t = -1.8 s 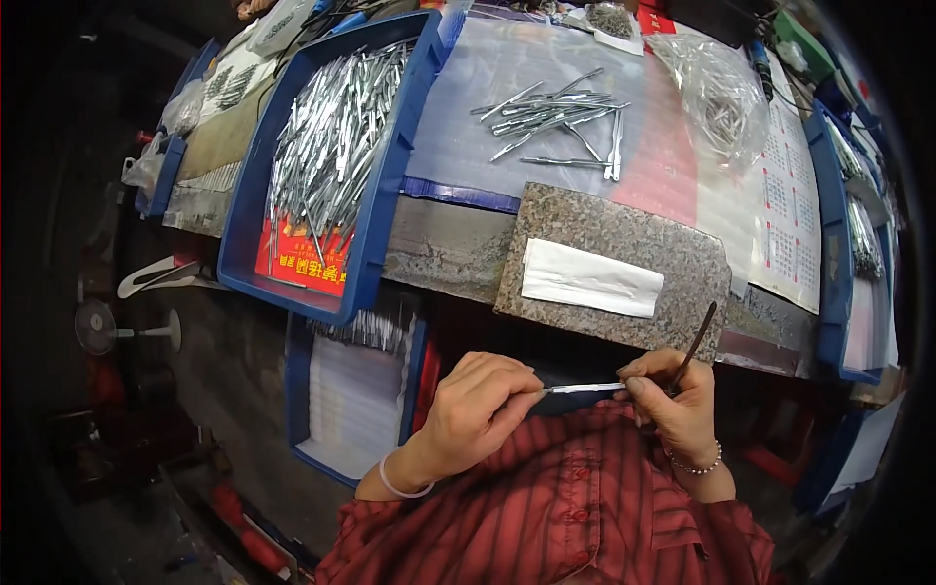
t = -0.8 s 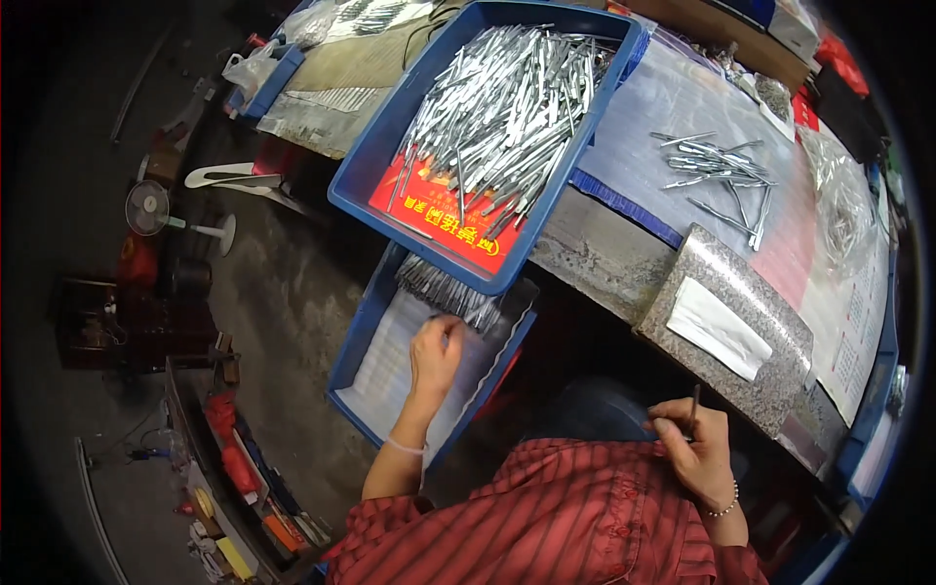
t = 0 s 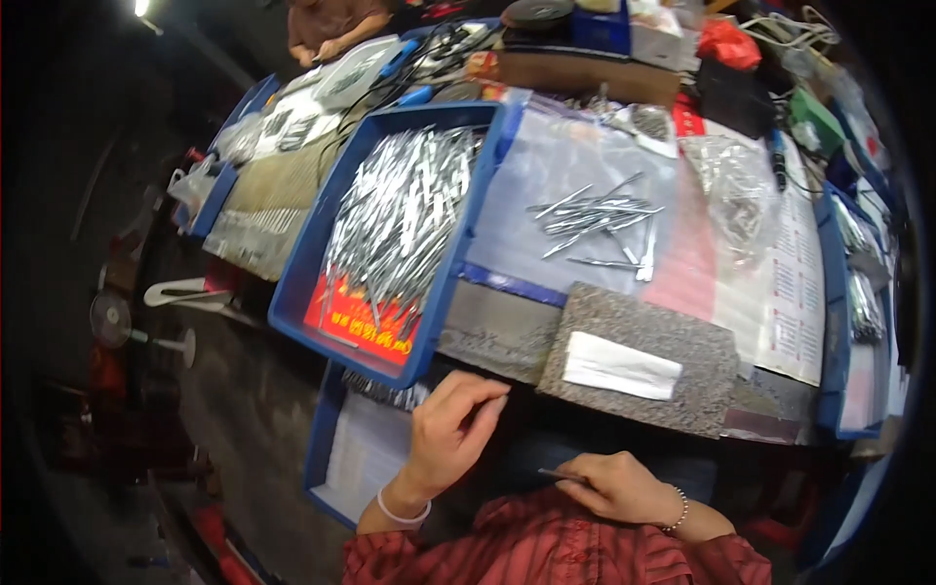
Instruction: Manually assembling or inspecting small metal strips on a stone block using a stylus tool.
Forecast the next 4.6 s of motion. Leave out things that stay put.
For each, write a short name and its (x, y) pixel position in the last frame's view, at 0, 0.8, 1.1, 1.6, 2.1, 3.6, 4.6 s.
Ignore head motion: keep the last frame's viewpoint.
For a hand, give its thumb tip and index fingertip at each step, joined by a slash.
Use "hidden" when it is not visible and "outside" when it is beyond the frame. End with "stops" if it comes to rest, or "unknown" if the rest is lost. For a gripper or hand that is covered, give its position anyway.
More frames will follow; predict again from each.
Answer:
dark stylus tool: (567, 477) (717, 429) (757, 203) (709, 218) (707, 224) (687, 475) (638, 506)
long silver metal strip: hidden (588, 274) (601, 416) (588, 433) (593, 438) (629, 456) (610, 447)
short shiny metal piece: hidden hidden hidden hidden hidden (635, 438) (614, 447)
left hand: (495, 394)/(500, 384) (556, 294)/(551, 288) (572, 413)/(571, 403) (567, 433)/(573, 422) (572, 436)/(579, 426) (602, 426)/(621, 411) (599, 426)/(614, 421)
right hand: (566, 491)/(564, 477) (699, 433)/(699, 419) (748, 242)/(747, 237) (731, 247)/(729, 248) (731, 249)/(731, 241) (652, 467)/(656, 444) (626, 485)/(625, 464)

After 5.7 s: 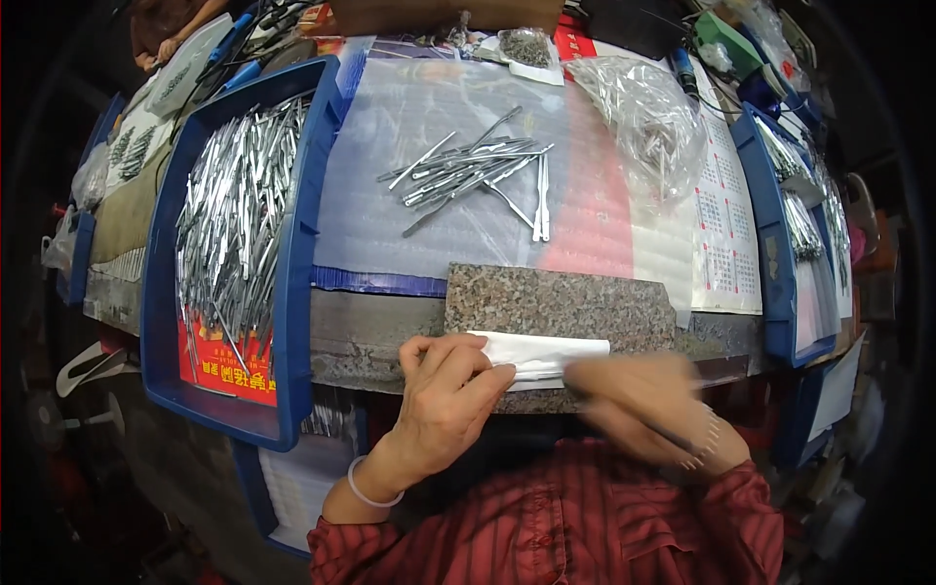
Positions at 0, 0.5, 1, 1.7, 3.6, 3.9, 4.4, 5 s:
dark stylus tool: (643, 417) (720, 422) (719, 437) (581, 432) (638, 408) (632, 425) (559, 451) (507, 470)
long silver metal strip: (534, 376) (547, 377) (550, 376) (499, 373) (539, 462) (533, 466) (492, 485) hidden
left hand: (507, 386)/(517, 372) (510, 388)/(519, 374) (509, 388)/(520, 373) (478, 386)/(480, 374) (492, 475)/(489, 478) (486, 477)/(484, 475) (467, 495)/(467, 489) (305, 411)/(301, 407)
right hand: (622, 426)/(615, 403) (680, 432)/(663, 389) (739, 468)/(692, 406) (499, 417)/(520, 395) (583, 450)/(577, 444) (577, 456)/(572, 448) (523, 482)/(520, 471) (509, 490)/(504, 476)

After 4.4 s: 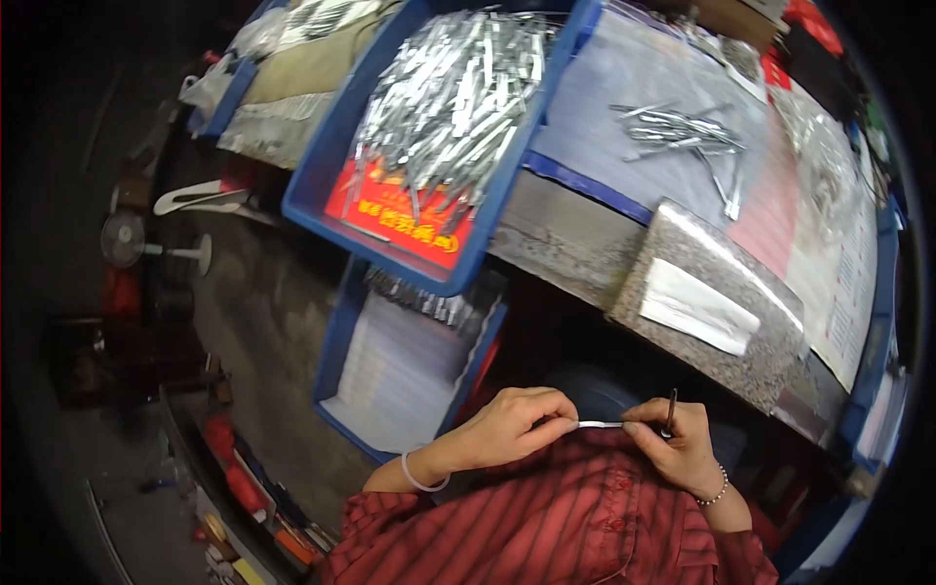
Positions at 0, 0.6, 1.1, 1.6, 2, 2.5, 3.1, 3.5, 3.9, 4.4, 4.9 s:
dark stylus tool: (671, 412) (619, 413) (614, 425) (678, 437) (850, 314) (792, 159) (843, 202) (738, 439) (705, 462) (675, 487) (824, 425)
long silver metal strip: hidden hidden hidden hidden hidden (627, 388) (660, 409) (693, 415) (684, 404) (672, 392) (699, 328)
short shiny metal piece: hidden hidden hidden hidden hidden hidden hidden (703, 392) (685, 393) (675, 393) hidden
left hand: (568, 426)/(569, 420) (424, 297)/(421, 292) (538, 332)/(547, 320) (625, 155)/(618, 150) (608, 289)/(601, 285) (607, 380)/(615, 382) (651, 383)/(663, 362) (683, 358)/(703, 351) (677, 369)/(695, 357) (669, 373)/(680, 376) (666, 322)/(678, 311)
right hand: (627, 431)/(629, 419) (611, 434)/(612, 418) (613, 445)/(614, 428) (667, 454)/(667, 437) (824, 316)/(823, 308) (809, 202)/(806, 197) (831, 238)/(831, 229) (714, 428)/(721, 399) (692, 434)/(702, 405) (679, 435)/(686, 407) (790, 406)/(779, 354)

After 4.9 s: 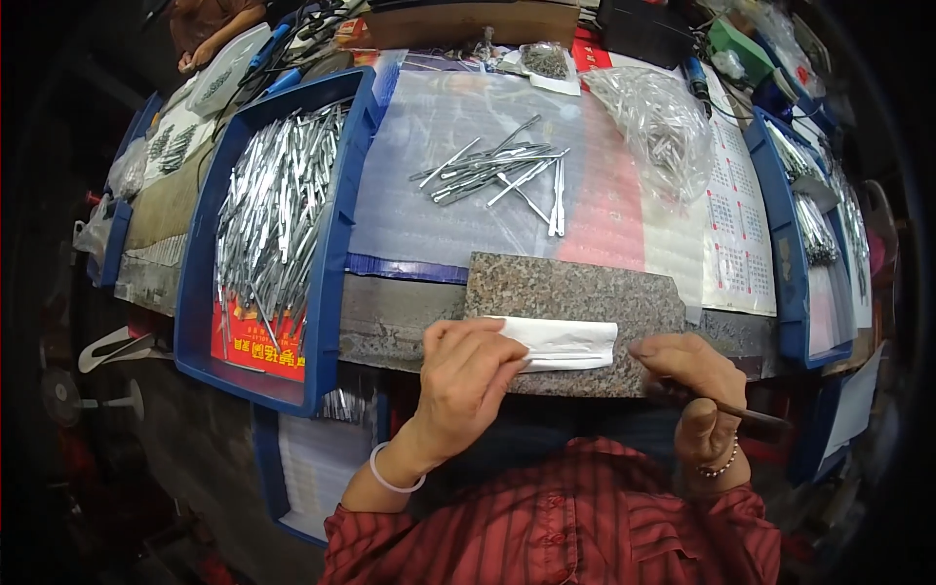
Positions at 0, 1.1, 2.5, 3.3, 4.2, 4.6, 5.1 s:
dark stylus tool: (720, 407) (649, 391) (620, 402) (715, 439) (664, 387) (649, 398) (630, 374)
long silver metal strip: (553, 360) (545, 358) (518, 360) (542, 358) (555, 442) (546, 447) (526, 441)
left hand: (518, 366)/(521, 355) (511, 372)/(514, 361) (493, 373)/(492, 354) (489, 366)/(491, 355) (502, 457)/(503, 454) (503, 459)/(509, 443) (484, 457)/(488, 454)
right hand: (660, 411)/(638, 358) (581, 383)/(589, 366) (530, 391)/(537, 366) (645, 389)/(635, 364) (603, 431)/(600, 422) (589, 439)/(586, 431) (591, 408)/(571, 411)

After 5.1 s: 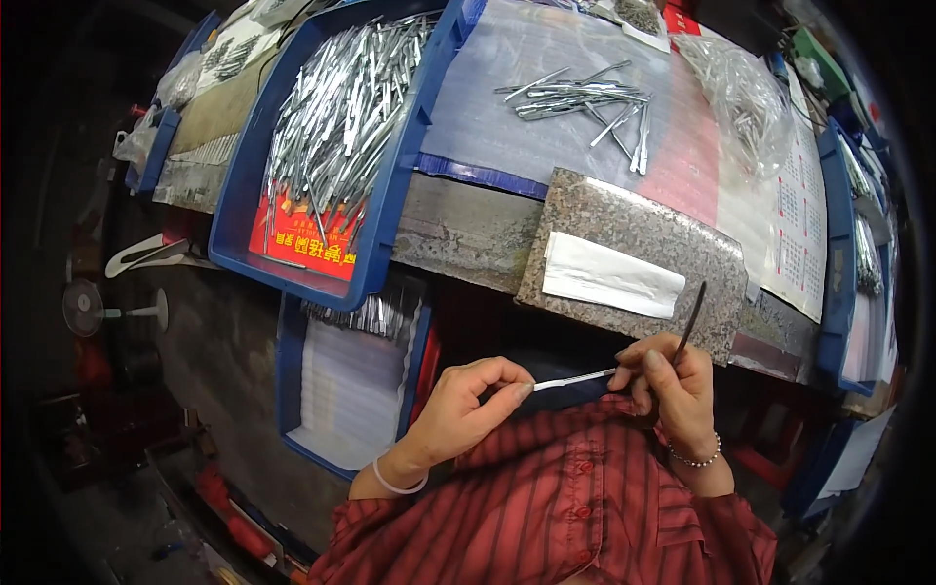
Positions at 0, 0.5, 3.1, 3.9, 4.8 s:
dark stylus tool: (687, 329) (645, 337) (589, 402) hidden (769, 109)
long silver metal strip: (570, 380) (424, 339) hidden hidden hidden
long silver metal strip: hidden hidden hidden (583, 158) (590, 404)
left hand: (523, 391)/(526, 389) (399, 361)/(400, 358) unknown
right hand: (644, 356)/(622, 356) (599, 370)/(592, 370) (592, 430)/(585, 410) (634, 407)/(629, 391) (756, 144)/(752, 144)

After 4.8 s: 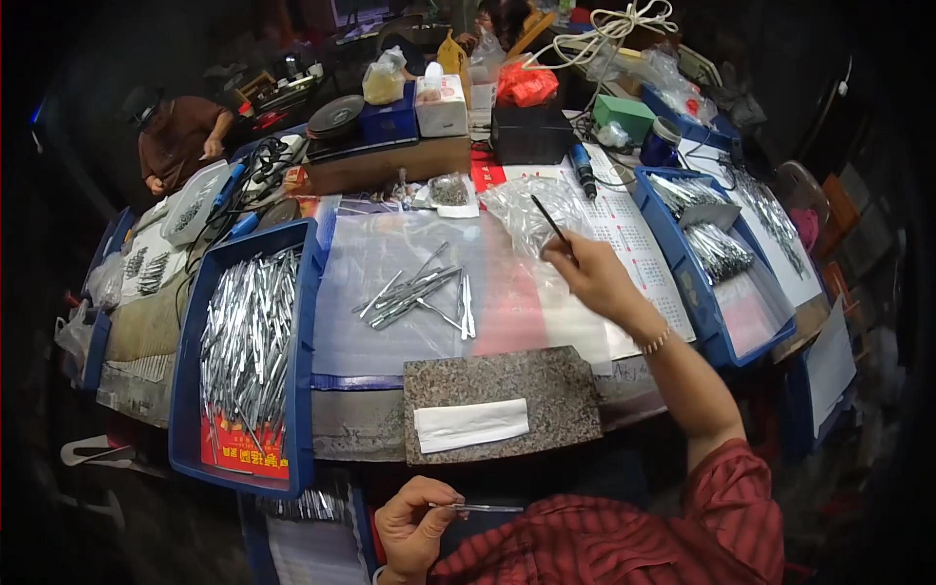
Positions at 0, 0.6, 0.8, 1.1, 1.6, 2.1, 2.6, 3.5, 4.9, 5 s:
dark stylus tool: (553, 227) (536, 246) (548, 243) (571, 237) (528, 452) (575, 486) (560, 501) (538, 528) (594, 425) (598, 433)
long silver metal strip: (480, 507) (488, 501) (488, 501) (491, 497) (510, 502) (520, 514) (513, 510) (483, 496) (480, 434) (480, 435)
short shiny metal piece: hidden hidden hidden hidden (515, 496) (519, 490) (498, 494) (486, 495) hidden hidden
left hand: (454, 510)/(447, 501) (466, 490)/(465, 482) (471, 493)/(474, 480) (478, 483)/(482, 470) (499, 494)/(502, 488) (495, 495)/(502, 485) (470, 483)/(481, 468) (465, 484)/(474, 473) (447, 448)/(453, 434) (447, 451)/(451, 436)
right hand: (550, 263)/(550, 263) (561, 267)/(560, 264) (561, 268)/(559, 264) (565, 262)/(561, 252) (521, 504)/(503, 465) (539, 497)/(528, 484) (527, 508)/(511, 492) (511, 516)/(499, 501) (570, 425)/(549, 414) (612, 450)/(597, 424)

